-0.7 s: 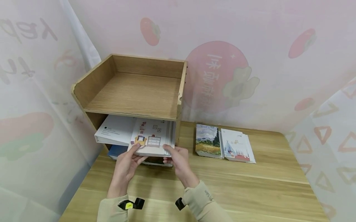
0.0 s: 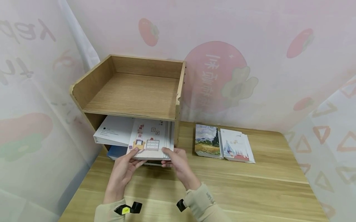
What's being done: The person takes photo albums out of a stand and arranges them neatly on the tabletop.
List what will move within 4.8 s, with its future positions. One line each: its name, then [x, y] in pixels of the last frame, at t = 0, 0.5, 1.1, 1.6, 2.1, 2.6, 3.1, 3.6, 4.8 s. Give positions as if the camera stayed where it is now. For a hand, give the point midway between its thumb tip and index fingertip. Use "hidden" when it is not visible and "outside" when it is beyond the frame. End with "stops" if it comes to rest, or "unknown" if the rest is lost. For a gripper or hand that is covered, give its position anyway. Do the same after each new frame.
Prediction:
white photo albums with living-room illustration: [151, 139] [150, 141] [150, 144] [149, 145] [149, 146] [149, 147] [148, 149] [148, 151] [146, 160]
left hand: [134, 148] [134, 151] [130, 151] [128, 152] [126, 155] [127, 158] [129, 161] [130, 163] [128, 174]
right hand: [157, 150] [158, 153] [156, 156] [156, 159] [156, 161] [155, 162] [156, 164] [156, 166] [154, 176]

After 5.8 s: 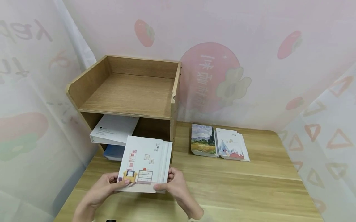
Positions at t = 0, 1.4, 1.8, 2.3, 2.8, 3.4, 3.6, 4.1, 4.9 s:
white photo albums with living-room illustration: [145, 164] [174, 165] [186, 165] [192, 163] [193, 160] [194, 158] [195, 158] [199, 160] [209, 165]
left hand: [126, 179] [159, 181] [171, 179] [178, 177] [180, 172] [180, 169] [181, 170] [185, 171] [196, 176]
right hand: [154, 181] [184, 179] [194, 177] [200, 174] [202, 171] [202, 168] [203, 169] [209, 169] [217, 176]

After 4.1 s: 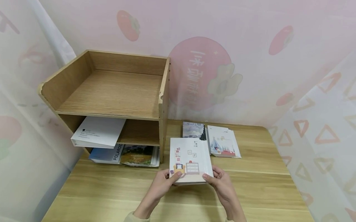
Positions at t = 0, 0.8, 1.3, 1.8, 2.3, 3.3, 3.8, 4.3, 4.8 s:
white photo albums with living-room illustration: [190, 160] [200, 165] [207, 167] [212, 171] [213, 169] [216, 169] [220, 163] [227, 161] [232, 159]
left hand: [176, 172] [187, 177] [194, 179] [199, 183] [200, 182] [204, 180] [208, 177] [215, 174] [219, 172]
right hand: [200, 170] [209, 176] [217, 179] [222, 184] [222, 183] [223, 184] [228, 177] [235, 174] [239, 172]

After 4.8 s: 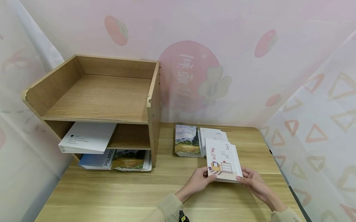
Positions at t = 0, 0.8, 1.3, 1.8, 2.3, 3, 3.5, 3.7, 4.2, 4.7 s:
white photo albums with living-room illustration: [224, 160] [227, 155] [232, 151] [234, 152] [240, 151] [243, 149] stops
left hand: [211, 174] [213, 166] [220, 161] [222, 161] [227, 159] [231, 157] [231, 154] stops
right hand: [231, 172] [235, 167] [240, 164] [242, 162] [250, 161] [255, 161] [255, 160] [256, 160] [254, 159] [254, 157]

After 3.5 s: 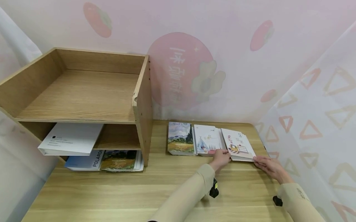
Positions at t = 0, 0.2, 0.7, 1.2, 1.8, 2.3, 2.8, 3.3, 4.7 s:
left hand: [225, 152] [225, 152] [224, 151] [224, 150] [217, 150] [210, 154] [192, 157] [177, 164] [101, 162]
right hand: [250, 157] [251, 157] [249, 157] [249, 154] [242, 157] [234, 162] [221, 167] [199, 171] [164, 174]

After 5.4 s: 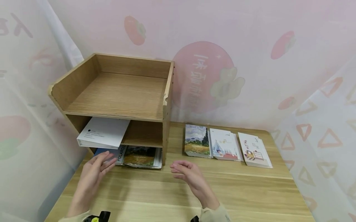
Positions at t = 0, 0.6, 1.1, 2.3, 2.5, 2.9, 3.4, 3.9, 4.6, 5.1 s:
left hand: [102, 151] [87, 143] [85, 140] [85, 140] [88, 142] stops
right hand: [168, 163] [152, 153] [134, 149] [116, 146] [117, 147] stops

